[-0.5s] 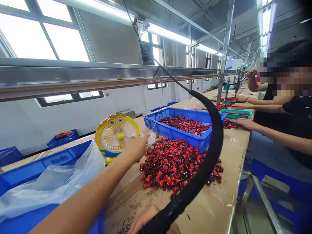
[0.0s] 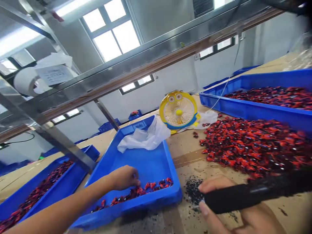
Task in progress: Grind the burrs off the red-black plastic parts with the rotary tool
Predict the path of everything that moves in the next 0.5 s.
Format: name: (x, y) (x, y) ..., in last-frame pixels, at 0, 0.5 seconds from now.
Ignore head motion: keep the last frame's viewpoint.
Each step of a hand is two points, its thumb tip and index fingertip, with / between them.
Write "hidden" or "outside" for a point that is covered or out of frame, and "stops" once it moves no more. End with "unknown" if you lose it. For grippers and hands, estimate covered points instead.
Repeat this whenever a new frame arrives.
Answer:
black rotary tool: (224, 191) (222, 197)
left hand: (140, 182)/(139, 177) (139, 195)/(138, 190)

